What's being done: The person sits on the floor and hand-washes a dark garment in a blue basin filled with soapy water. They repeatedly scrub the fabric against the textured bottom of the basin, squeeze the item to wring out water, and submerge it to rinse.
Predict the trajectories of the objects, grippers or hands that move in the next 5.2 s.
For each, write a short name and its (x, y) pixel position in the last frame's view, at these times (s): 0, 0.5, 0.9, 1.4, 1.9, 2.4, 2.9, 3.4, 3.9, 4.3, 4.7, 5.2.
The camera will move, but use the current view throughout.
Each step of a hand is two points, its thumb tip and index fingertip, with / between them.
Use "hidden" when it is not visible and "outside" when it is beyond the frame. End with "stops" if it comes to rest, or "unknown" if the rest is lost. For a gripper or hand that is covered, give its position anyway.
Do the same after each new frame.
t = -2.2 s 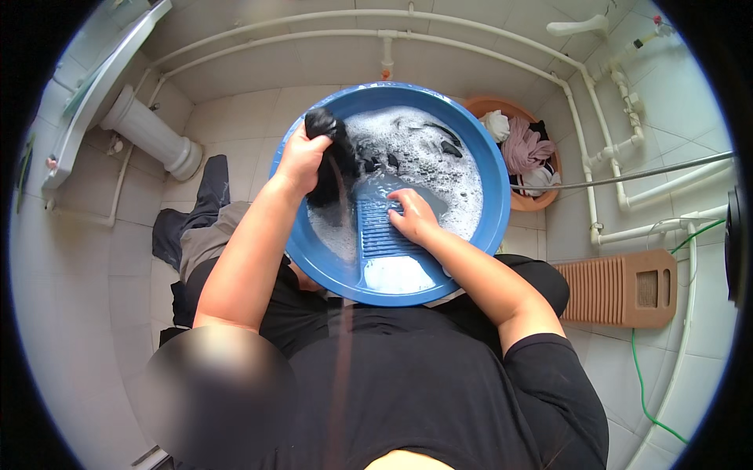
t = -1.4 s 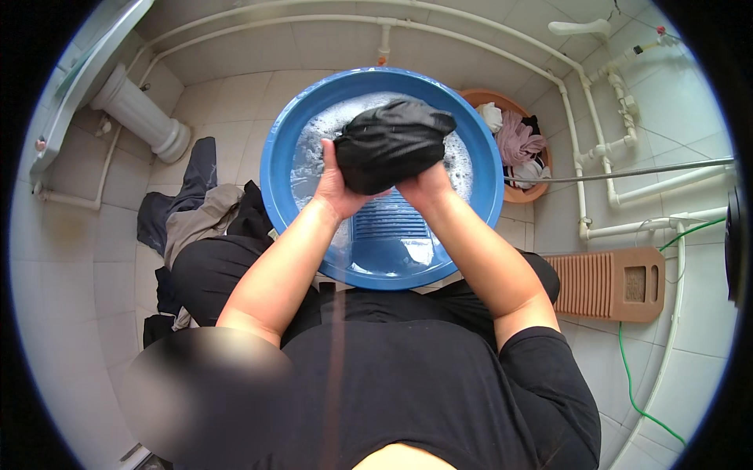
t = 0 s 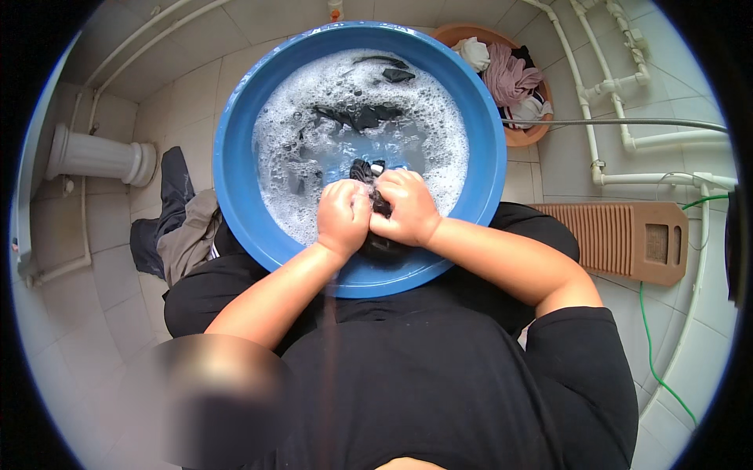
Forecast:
wet black garment: (376, 209) (375, 211) (364, 196) (362, 199) (379, 233) (375, 203) (280, 152) (296, 123) (284, 118) (288, 125) (272, 131) (348, 111)
left hand: (364, 190)/(362, 191) (364, 203)/(361, 200) (347, 168)/(342, 170) (344, 163)/(338, 160) (363, 202)/(360, 200) (362, 171)/(354, 167) (259, 175)/(240, 176) (304, 191)/(311, 169) (310, 159)/(302, 140) (303, 186)/(306, 176) (240, 109)/(235, 83) (270, 128)/(302, 127)
right hand: (366, 211)/(377, 192) (372, 222)/(377, 196) (359, 176)/(370, 170) (356, 174)/(369, 159) (369, 212)/(374, 201) (378, 177)/(376, 176) (363, 98)/(359, 98) (355, 185)/(357, 179) (353, 181)/(356, 177) (358, 179)/(360, 176) (333, 149)/(339, 114) (372, 88)/(353, 82)

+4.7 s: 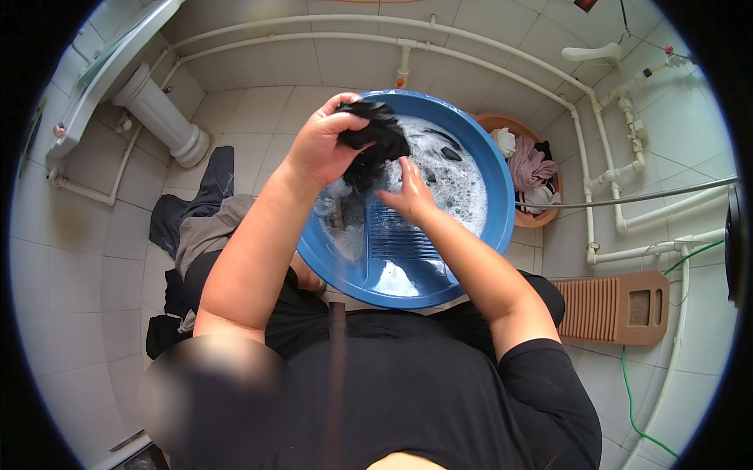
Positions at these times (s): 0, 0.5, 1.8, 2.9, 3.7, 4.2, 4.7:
wet black garment: (372, 143) (411, 157) (400, 234) (396, 235) (404, 248) (362, 185) (349, 168)
left hand: (357, 120)/(360, 102) (353, 149)/(370, 160) (395, 197)/(384, 196) (392, 201)/(384, 202) (403, 219)/(402, 224) (332, 185)/(320, 183) (346, 209)/(342, 185)
right hand: (385, 186)/(398, 161) (435, 144)/(422, 136) (406, 204)/(417, 203) (400, 210)/(408, 210) (403, 225)/(404, 225) (412, 162)/(402, 168) (395, 216)/(398, 216)

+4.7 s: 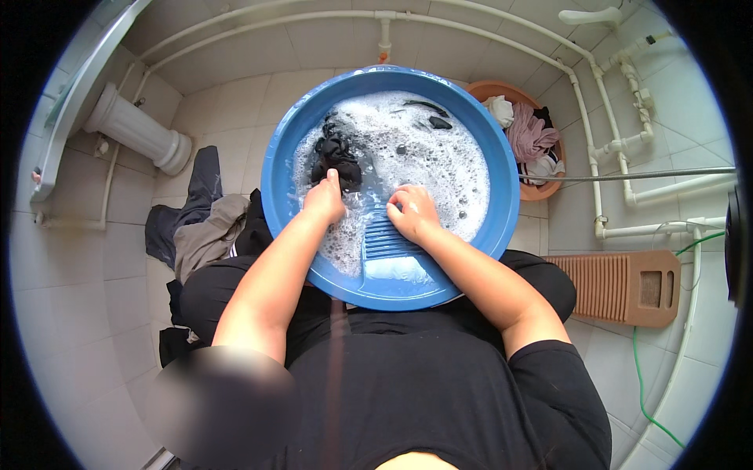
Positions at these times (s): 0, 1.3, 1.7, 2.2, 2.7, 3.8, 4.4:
wet black garment: (337, 159) (400, 180) (401, 203) (401, 232) (407, 236) (404, 255) (397, 252)
left hand: (338, 203)/(331, 178) (382, 150)/(388, 132) (363, 160)/(389, 165) (396, 195)/(387, 194) (402, 209)/(392, 209) (404, 228)/(398, 229) (396, 215)/(390, 220)
right hand: (391, 207)/(394, 206) (431, 140)/(393, 150) (423, 168)/(405, 177) (407, 205)/(411, 203) (405, 228)/(411, 218) (407, 238)/(413, 232) (396, 227)/(400, 223)

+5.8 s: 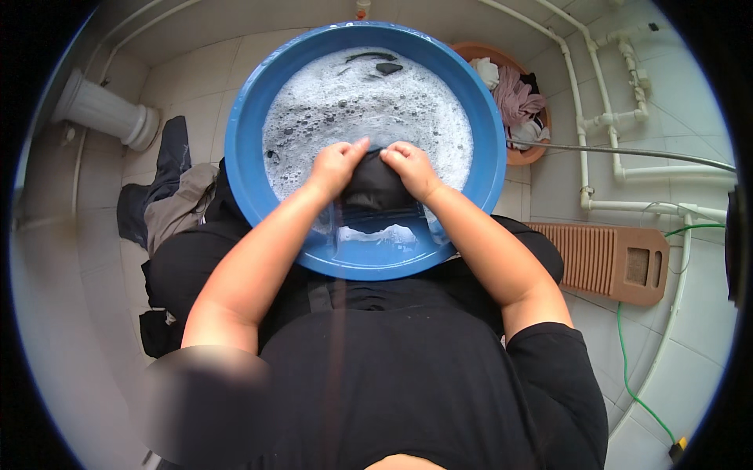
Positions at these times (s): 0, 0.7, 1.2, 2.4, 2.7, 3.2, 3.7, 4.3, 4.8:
wet black garment: (374, 186) (356, 165) (299, 107) (338, 145) (322, 134) (329, 137) (330, 158) (304, 191) (335, 166)
left hand: (365, 144)/(358, 159) (348, 150)/(361, 119) (320, 168)/(297, 140) (309, 132)/(314, 138) (299, 118)/(302, 127) (280, 127)/(287, 125) (298, 120)/(280, 119) (284, 126)/(298, 128) (307, 137)/(299, 131)
right hand: (381, 154)/(382, 161) (392, 126)/(361, 158) (335, 26)/(311, 31) (350, 146)/(361, 119) (331, 109)/(320, 88) (340, 90)/(346, 81) (324, 118)/(333, 103) (282, 164)/(290, 155) (324, 142)/(330, 125)

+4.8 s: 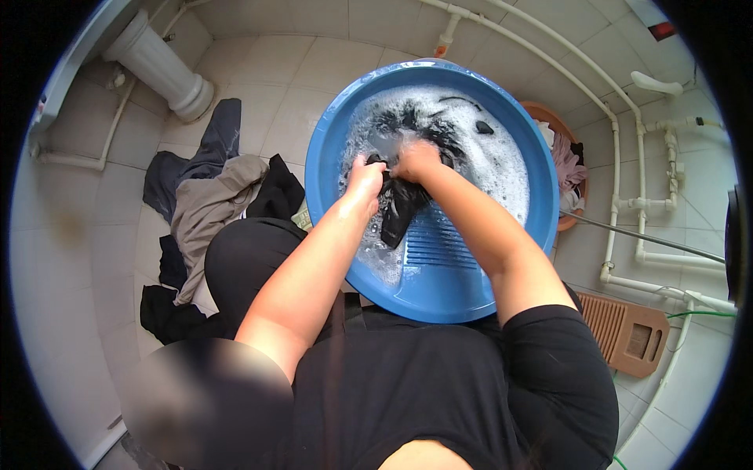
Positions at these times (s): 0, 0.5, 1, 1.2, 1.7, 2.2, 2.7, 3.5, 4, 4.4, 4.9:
wet black garment: (400, 197) (370, 197) (396, 178) (397, 195) (416, 148) (398, 180) (411, 157) (444, 177) (435, 218) (447, 232) (440, 229)
left hand: (381, 163)/(371, 153) (379, 134)/(400, 142) (364, 149)/(366, 149) (385, 173)/(367, 150) (381, 166)/(363, 134) (388, 164)/(356, 137) (406, 201)/(374, 152) (433, 166)/(447, 152) (399, 196)/(400, 178) (432, 231)/(448, 205) (431, 217)/(432, 196)
right hand: (395, 172)/(402, 156) (366, 213)/(355, 195) (392, 129)/(407, 125) (388, 174)/(390, 150) (450, 109)/(438, 98) (393, 165)/(384, 141) (417, 148)/(416, 134) (494, 177)/(470, 182) (471, 196)/(465, 185) (447, 253)/(458, 241) (452, 219)/(455, 206)

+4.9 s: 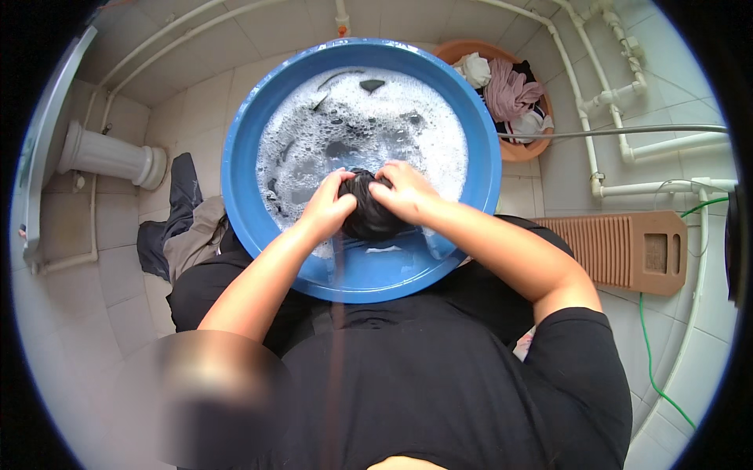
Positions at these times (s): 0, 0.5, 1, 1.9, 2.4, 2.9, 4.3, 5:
wet black garment: (368, 206) (369, 207) (367, 205) (375, 222) (283, 157) (305, 133) (351, 169) (369, 206)
left hand: (352, 197)/(351, 176) (355, 166)/(350, 177) (349, 165)/(345, 169) (360, 188)/(359, 195) (287, 183)/(275, 187) (295, 179)/(280, 172) (315, 171)/(323, 148) (354, 173)/(347, 159)
right hand: (374, 191)/(379, 176) (360, 174)/(376, 175) (361, 169)/(373, 164) (367, 191)/(366, 192) (293, 162)/(287, 135) (309, 158)/(299, 137) (389, 126)/(362, 144) (353, 179)/(357, 176)

